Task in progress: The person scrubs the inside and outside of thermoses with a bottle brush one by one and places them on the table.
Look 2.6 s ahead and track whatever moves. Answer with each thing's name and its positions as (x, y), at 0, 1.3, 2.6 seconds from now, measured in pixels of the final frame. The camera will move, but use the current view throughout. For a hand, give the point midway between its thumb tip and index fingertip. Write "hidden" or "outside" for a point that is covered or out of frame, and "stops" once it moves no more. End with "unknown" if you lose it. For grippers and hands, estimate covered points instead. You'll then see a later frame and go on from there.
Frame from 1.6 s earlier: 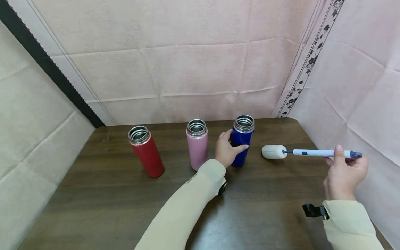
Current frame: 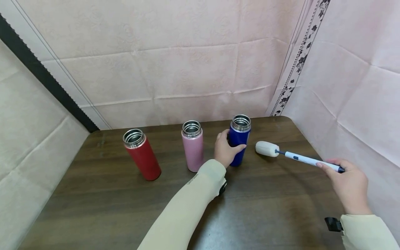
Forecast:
bottle brush with white sponge head and light blue handle: (298, 158) (283, 169) (279, 175)
right hand: (322, 163) (297, 188) (286, 193)

